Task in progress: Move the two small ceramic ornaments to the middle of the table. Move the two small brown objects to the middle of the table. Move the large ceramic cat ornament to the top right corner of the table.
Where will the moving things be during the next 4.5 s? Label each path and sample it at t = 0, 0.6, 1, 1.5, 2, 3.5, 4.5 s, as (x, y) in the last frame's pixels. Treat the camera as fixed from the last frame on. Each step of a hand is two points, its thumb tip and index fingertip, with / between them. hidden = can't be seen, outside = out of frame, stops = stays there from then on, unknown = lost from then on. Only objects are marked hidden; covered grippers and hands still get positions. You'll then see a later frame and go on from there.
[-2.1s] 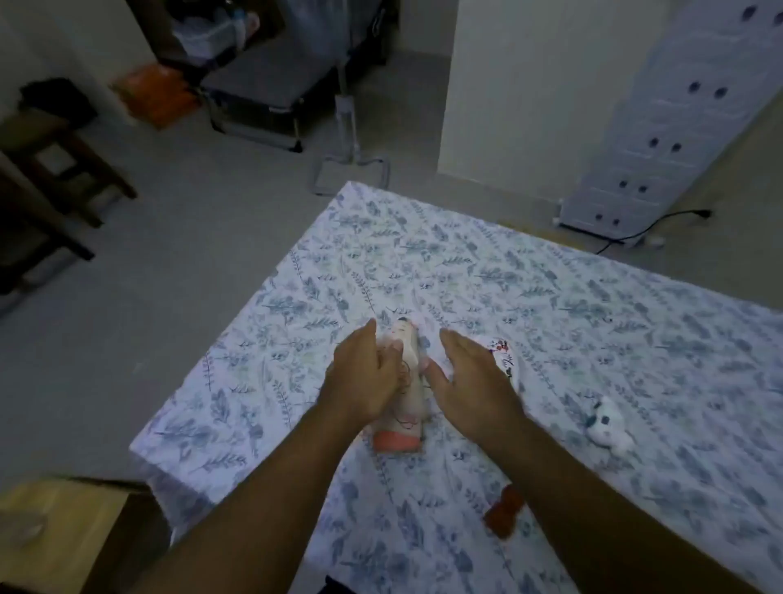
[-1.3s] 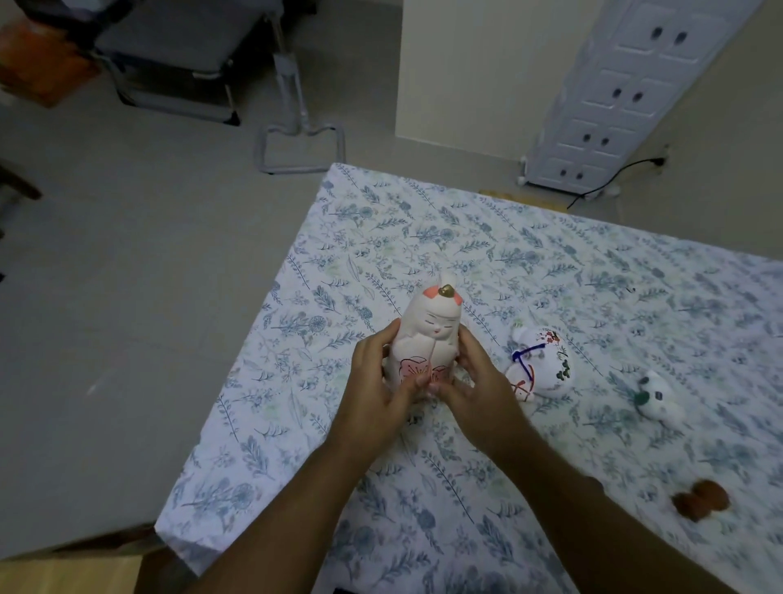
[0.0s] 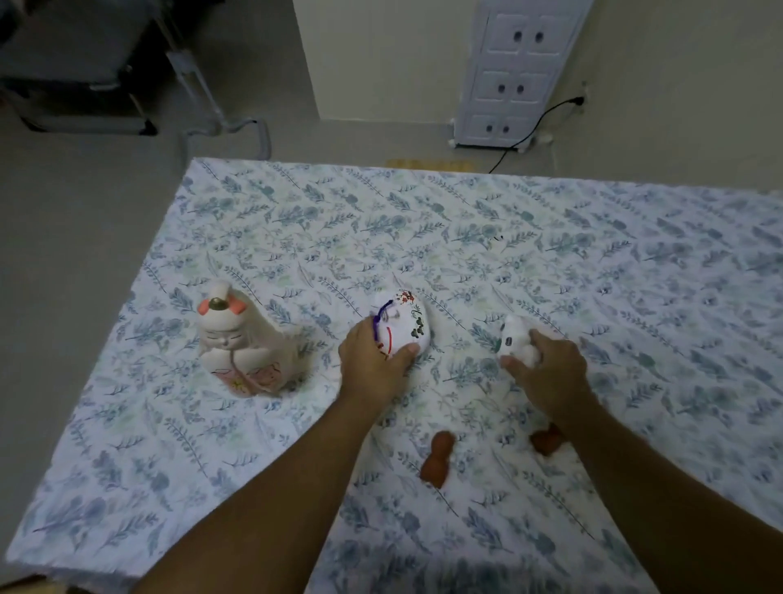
white ceramic ornament with purple ribbon: (400, 323) (441, 309) stops
tiny white ceramic ornament: (517, 340) (487, 319) stops
small brown figurine: (438, 458) (438, 458) (438, 458) (441, 448) (449, 437) (463, 419) (469, 418)
small brown figurine: (548, 440) (548, 440) (548, 440) (544, 446) (512, 437) (505, 424) (507, 425)
left hand: (421, 346)/(387, 327) (452, 326)/(448, 299) (462, 355)/(421, 306) (465, 466)/(447, 449) (465, 454)/(455, 430) (475, 433)/(469, 411) (207, 356)/(204, 320)
right hand: (493, 358)/(524, 341) (478, 339)/(486, 298) (490, 358)/(512, 311) (522, 456)/(537, 422) (507, 448)/(506, 431) (502, 437)/(493, 404) (243, 382)/(242, 322)

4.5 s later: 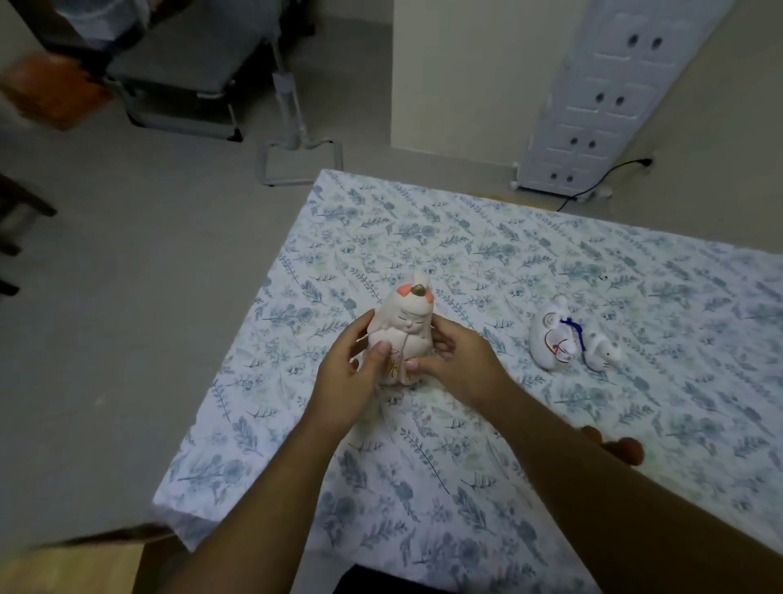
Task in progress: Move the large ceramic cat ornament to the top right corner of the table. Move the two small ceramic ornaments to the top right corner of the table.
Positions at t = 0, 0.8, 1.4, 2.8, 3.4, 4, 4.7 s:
large ceramic cat ornament: (401, 336) outside outside outside stops
white ceramic ornament with purple ribbon: (554, 338) (554, 338) (554, 338) (554, 338) (583, 337) outside outside
tiny white ceramic ornament: (603, 354) (603, 354) hidden hidden (628, 365) outside outside
left hand: (385, 341)/(378, 310) outside outside (676, 320)/(657, 294) (599, 349)/(587, 316) outside outside
right hand: (409, 369)/(410, 316) outside outside (673, 355)/(681, 325) (612, 381)/(625, 347) outside outside

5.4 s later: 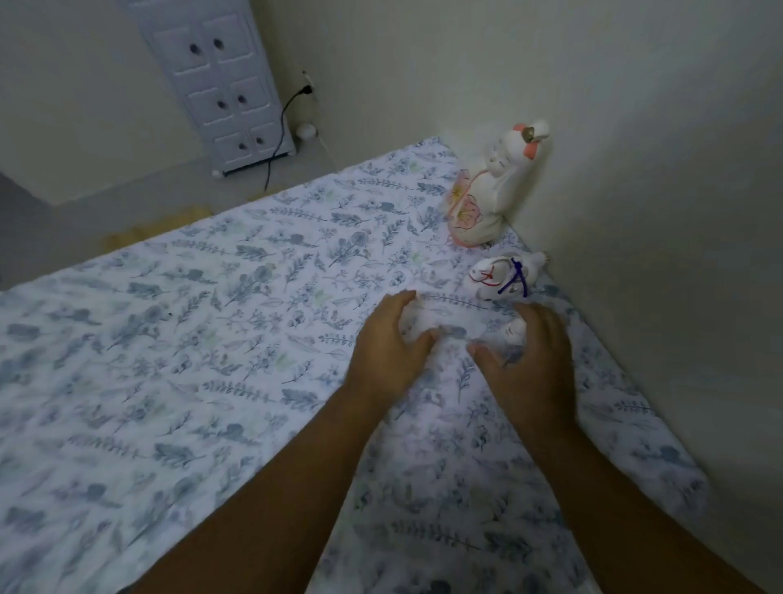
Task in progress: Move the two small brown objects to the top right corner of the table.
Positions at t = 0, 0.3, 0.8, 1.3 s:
small brown figurine: outside outside outside (304, 501)
small brown figurine: hidden hidden (210, 557) (377, 492)
left hand: (438, 327)/(414, 291) (217, 459)/(204, 417) outside/(127, 593) (323, 519)/(321, 499)
right hand: (467, 348)/(512, 308) (291, 468)/(304, 404) (179, 593)/(173, 558) (365, 517)/(370, 479)

